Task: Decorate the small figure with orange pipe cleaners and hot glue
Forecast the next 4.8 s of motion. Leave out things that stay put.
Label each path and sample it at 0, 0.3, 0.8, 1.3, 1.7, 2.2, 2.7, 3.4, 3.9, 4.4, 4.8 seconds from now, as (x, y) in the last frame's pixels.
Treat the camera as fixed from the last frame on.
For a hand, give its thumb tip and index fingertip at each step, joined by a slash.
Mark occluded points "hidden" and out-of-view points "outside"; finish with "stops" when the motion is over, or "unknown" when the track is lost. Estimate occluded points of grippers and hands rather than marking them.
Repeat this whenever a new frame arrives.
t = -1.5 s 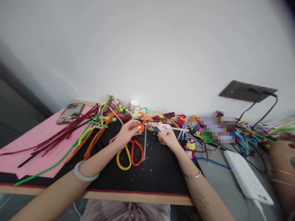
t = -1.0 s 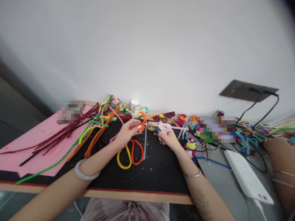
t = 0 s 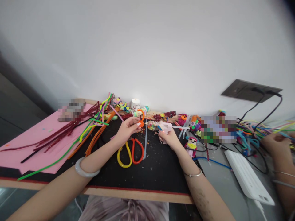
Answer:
small figure wrapped in orange pipe cleaner: (142, 123) (141, 123) (141, 122) (141, 123) (143, 125) (141, 123) (141, 123) (143, 126) (143, 126) (144, 126) (146, 129)
pale pink hot glue gun: (163, 127) (163, 127) (161, 128) (164, 127) (164, 126) (163, 127) (161, 129) (164, 127) (164, 127) (166, 124) (156, 129)
left hand: (141, 124)/(140, 120) (141, 123)/(140, 120) (141, 123)/(140, 120) (141, 124)/(140, 120) (142, 126)/(142, 122) (141, 124)/(140, 121) (141, 123)/(140, 120) (143, 126)/(142, 123) (143, 126)/(143, 123) (144, 127)/(143, 124) (146, 130)/(146, 127)
right hand: (157, 132)/(159, 133) (157, 132)/(159, 134) (156, 133)/(157, 134) (157, 132)/(159, 134) (157, 131)/(157, 133) (158, 132)/(158, 134) (156, 134)/(156, 132) (158, 131)/(160, 134) (158, 131)/(160, 135) (162, 128)/(161, 126) (162, 133)/(160, 124)

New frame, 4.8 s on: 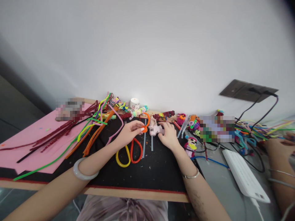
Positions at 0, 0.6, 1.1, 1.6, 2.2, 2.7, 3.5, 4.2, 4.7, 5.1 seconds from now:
small figure wrapped in orange pipe cleaner: (145, 129) (148, 135) (144, 128) (143, 127) (145, 129) (146, 128) stops
left hand: (145, 130)/(145, 127) (147, 135)/(149, 134) (143, 128)/(144, 125) (143, 127)/(142, 123) (144, 127)/(142, 124) (145, 128)/(142, 125) (147, 129)/(142, 127) (146, 129)/(143, 124) stops
right hand: (161, 133)/(159, 124) (158, 130)/(160, 133) (155, 132)/(156, 136) (151, 134)/(151, 136) (149, 136)/(147, 138) (148, 135)/(146, 137) (150, 133)/(149, 136) (150, 132)/(148, 131) (150, 132)/(150, 131) (150, 132)/(151, 129)

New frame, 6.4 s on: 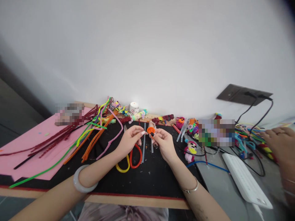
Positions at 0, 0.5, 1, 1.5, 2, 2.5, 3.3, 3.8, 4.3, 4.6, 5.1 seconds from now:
small figure wrapped in orange pipe cleaner: (151, 131) (150, 131) (150, 131) (150, 131) (151, 131) (151, 131) (151, 131) (150, 131) (151, 131) (149, 132) (146, 135)
left hand: (145, 132)/(143, 131) (141, 127)/(141, 132) (137, 125)/(137, 130) (134, 123)/(132, 131) (138, 126)/(136, 132) (139, 126)/(137, 131) (140, 128)/(138, 131) (141, 129)/(141, 130) (141, 130)/(143, 131) (144, 135)/(145, 130) (145, 139)/(148, 134)

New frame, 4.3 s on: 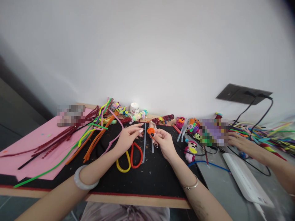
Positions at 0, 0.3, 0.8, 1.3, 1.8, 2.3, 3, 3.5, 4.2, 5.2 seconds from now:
small figure wrapped in orange pipe cleaner: (151, 131) (149, 132) (146, 135) stops
left hand: (141, 130)/(143, 131) (144, 134)/(145, 130) (145, 139)/(149, 133) (146, 141)/(147, 131) (146, 138)/(146, 130) stops
right hand: (152, 134)/(152, 133) (151, 135)/(151, 133) (149, 138)/(149, 136) (149, 139)/(148, 137) (149, 139)/(148, 137) (149, 138)/(149, 137) (149, 138)/(149, 137) (149, 138)/(149, 137) (149, 139)/(149, 138) (150, 138)/(152, 136)

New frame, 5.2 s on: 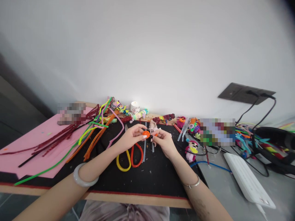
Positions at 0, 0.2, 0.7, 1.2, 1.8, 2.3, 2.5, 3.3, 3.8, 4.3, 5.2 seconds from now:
small figure wrapped in orange pipe cleaner: (146, 134) (146, 135) (146, 135) (147, 140) (148, 142) (143, 129) (141, 128) (141, 127) (142, 128) (141, 127) (139, 124)
pale pink hot glue gun: (155, 128) (155, 128) (155, 128) (155, 128) (155, 128) (155, 131) (156, 132) (162, 129) (162, 129) (163, 129) (160, 130)
left hand: (147, 137)/(147, 129) (146, 138)/(147, 130) (147, 137)/(147, 134) (149, 140)/(147, 138) (149, 142)/(148, 139) (143, 129)/(142, 126) (142, 128)/(141, 125) (141, 128)/(140, 125) (142, 128)/(141, 125) (141, 127)/(140, 125) (138, 124)/(137, 121)
right hand: (151, 137)/(152, 135) (151, 137)/(152, 136) (152, 136)/(153, 135) (155, 132)/(157, 135) (156, 131)/(157, 133) (161, 138)/(160, 128) (160, 136)/(160, 127) (156, 134)/(158, 136) (156, 134)/(158, 137) (156, 133)/(158, 137) (155, 135)/(158, 138)

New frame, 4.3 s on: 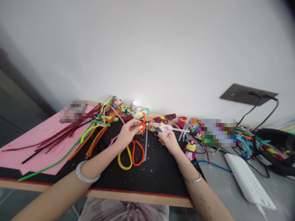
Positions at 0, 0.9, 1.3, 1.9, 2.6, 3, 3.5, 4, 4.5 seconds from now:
small figure wrapped in orange pipe cleaner: (143, 126) (140, 123) (143, 127) (143, 127) (141, 124) (140, 123) (141, 124) (148, 136) (146, 130)
pale pink hot glue gun: (164, 129) (161, 130) (164, 129) (164, 129) (164, 129) (161, 130) (159, 128) (158, 123) (158, 123)
left hand: (143, 127)/(142, 124) (140, 124)/(139, 121) (143, 127)/(142, 125) (143, 127)/(142, 124) (141, 125)/(140, 122) (140, 123)/(139, 121) (140, 124)/(139, 122) (147, 134)/(150, 135) (145, 129)/(146, 130)
right hand: (158, 133)/(160, 137) (156, 135)/(159, 138) (158, 133)/(160, 137) (157, 133)/(160, 137) (158, 134)/(160, 138) (156, 135)/(158, 138) (164, 135)/(160, 127) (159, 133)/(155, 123) (158, 133)/(153, 132)

